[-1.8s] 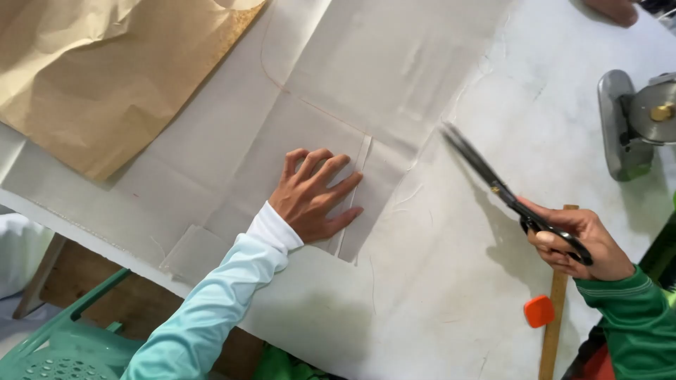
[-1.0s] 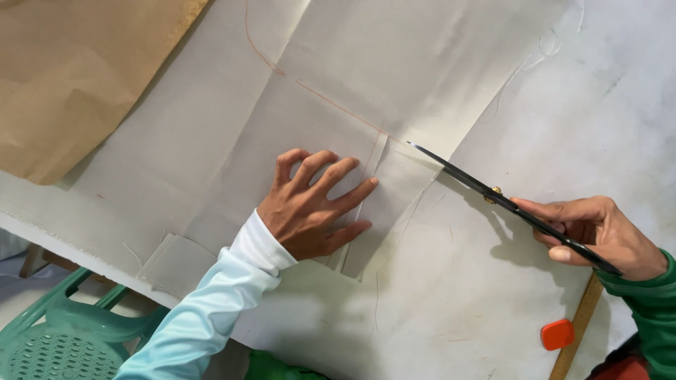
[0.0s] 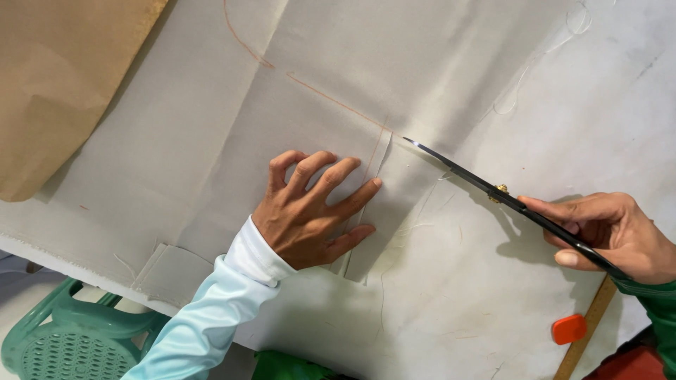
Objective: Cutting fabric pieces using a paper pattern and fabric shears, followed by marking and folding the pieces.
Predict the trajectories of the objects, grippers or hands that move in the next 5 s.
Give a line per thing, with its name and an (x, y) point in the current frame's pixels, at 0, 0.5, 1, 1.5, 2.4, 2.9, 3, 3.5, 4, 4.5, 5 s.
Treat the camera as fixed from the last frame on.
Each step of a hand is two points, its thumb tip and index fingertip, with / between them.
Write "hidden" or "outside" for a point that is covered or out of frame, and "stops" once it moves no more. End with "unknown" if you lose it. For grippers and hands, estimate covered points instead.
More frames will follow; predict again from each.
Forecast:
black fabric shears: (510, 202) (506, 199) (497, 193) (492, 190) (479, 180) (473, 177) (469, 174) (458, 168) (453, 162) (442, 156) (435, 150)
left hand: (376, 218)/(374, 187) (374, 218)/(371, 185) (371, 217)/(369, 186) (370, 218)/(368, 186) (368, 222)/(367, 188) (366, 220)/(365, 187) (367, 221)/(365, 188) (366, 218)/(364, 187) stops
right hand: (551, 258)/(525, 201) (550, 259)/(524, 200) (539, 254)/(515, 194) (535, 251)/(508, 192) (524, 239)/(494, 181) (518, 235)/(488, 177) (513, 231)/(483, 175) (503, 224)/(473, 167) (500, 218)/(469, 164) (486, 212)/(456, 156) (477, 206)/(449, 150)

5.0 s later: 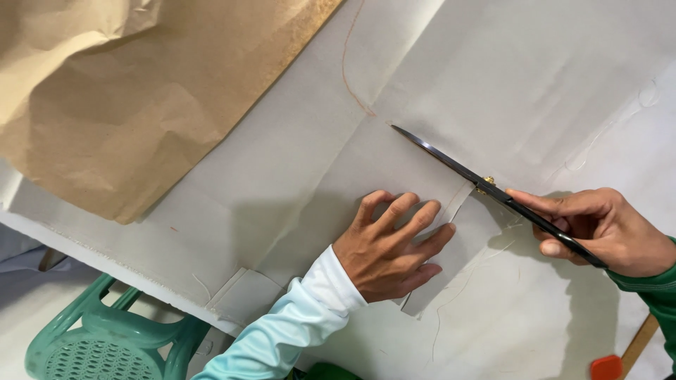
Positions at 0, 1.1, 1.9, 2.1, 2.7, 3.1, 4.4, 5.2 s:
black fabric shears: (496, 193) (490, 187) (481, 184) (477, 186) (463, 184) (458, 187) (443, 204) (442, 210)
left hand: (436, 258)/(447, 230) (368, 169)/(361, 127) (366, 169)/(355, 123) (366, 170)/(356, 123) (365, 172)/(355, 124) (365, 174)/(354, 127) (358, 166)/(351, 119) (354, 164)/(352, 121)
right hand: (538, 251)/(511, 195) (534, 243)/(507, 188) (523, 242)/(498, 185) (518, 243)/(495, 187) (494, 248)/(479, 191) (489, 247)/(476, 192) (467, 267)/(462, 210) (462, 277)/(461, 217)

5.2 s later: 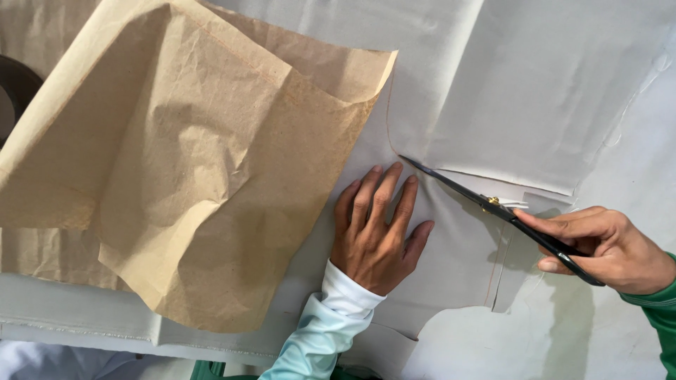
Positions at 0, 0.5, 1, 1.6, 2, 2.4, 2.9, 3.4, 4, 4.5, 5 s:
black fabric shears: (501, 211) (491, 212) (478, 221) (461, 232) (453, 231) (439, 240) (430, 244) (418, 245) (404, 239) (398, 231) (394, 232)
brown paper pattern: (185, 164) (185, 164) (185, 164) (145, 126) (147, 133) (151, 130) (151, 105) stops
left hand: (430, 217)/(412, 180) (428, 219)/(412, 183) (422, 222)/(413, 183) (371, 177)/(378, 123) (374, 177)/(380, 124) (372, 174)/(378, 122) (373, 174)/(380, 121) (373, 176)/(381, 120) (376, 176)/(369, 117) (378, 175)/(377, 102) (375, 180)/(379, 91)
right hand: (542, 267)/(521, 213) (529, 268)/(512, 212) (507, 281)/(497, 227) (480, 296)/(478, 242) (468, 295)/(470, 240) (444, 308)/(456, 252) (424, 311)/(445, 257) (404, 314)/(430, 262) (379, 301)/(416, 252) (368, 289)/(408, 242) (372, 291)/(403, 245)

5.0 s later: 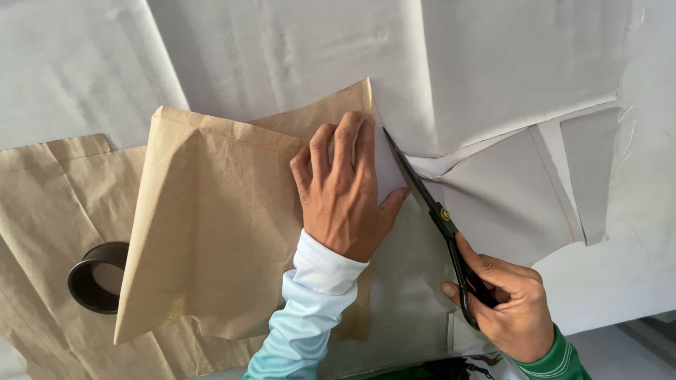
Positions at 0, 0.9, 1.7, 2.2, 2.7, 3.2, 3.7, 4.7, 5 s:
black fabric shears: (445, 225) (434, 222) (422, 218) (417, 212) (417, 206) (412, 209) (410, 203) (411, 196) (411, 196)
left hand: (403, 192)/(366, 124) (401, 188)/(370, 125) (397, 193)/(370, 124) (398, 189)/(368, 112) (401, 191)/(369, 116) (399, 193)/(366, 124) (398, 190)/(369, 139) stops
right hand: (450, 286)/(459, 235) (439, 284)/(449, 234) (416, 286)/(435, 228) (410, 279)/(429, 224) (409, 273)/(430, 216) (415, 278)/(424, 223) (417, 274)/(421, 220) (414, 267)/(422, 212) (414, 268)/(421, 214)

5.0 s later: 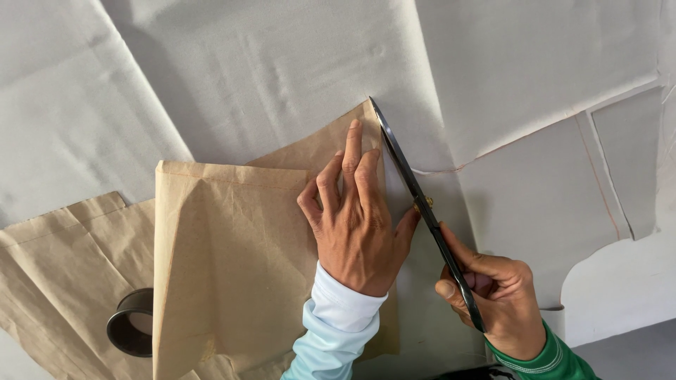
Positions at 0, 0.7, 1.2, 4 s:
black fabric shears: (427, 211) (427, 211) (461, 202) hidden
left hand: (414, 208)/(377, 160) (417, 212)/(377, 161) (421, 212)/(379, 150) (410, 200)/(366, 121)
right hand: (437, 288)/(440, 229) (438, 287)/(439, 226) (519, 255)/(477, 211) unknown

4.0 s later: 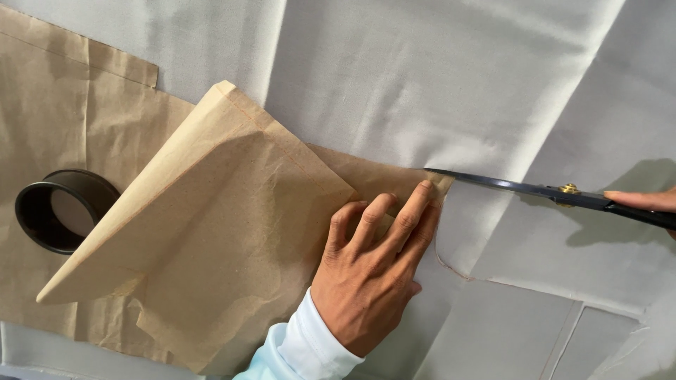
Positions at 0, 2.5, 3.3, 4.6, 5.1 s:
black fabric shears: hidden (527, 202) (506, 199) (605, 248) (566, 249)
brown paper pattern: (195, 222) (195, 222) (195, 222) (189, 232) (339, 249)
left hand: (407, 281)/(436, 201) (368, 235)/(359, 191) (371, 247)/(355, 192) (171, 295)/(154, 307) outside

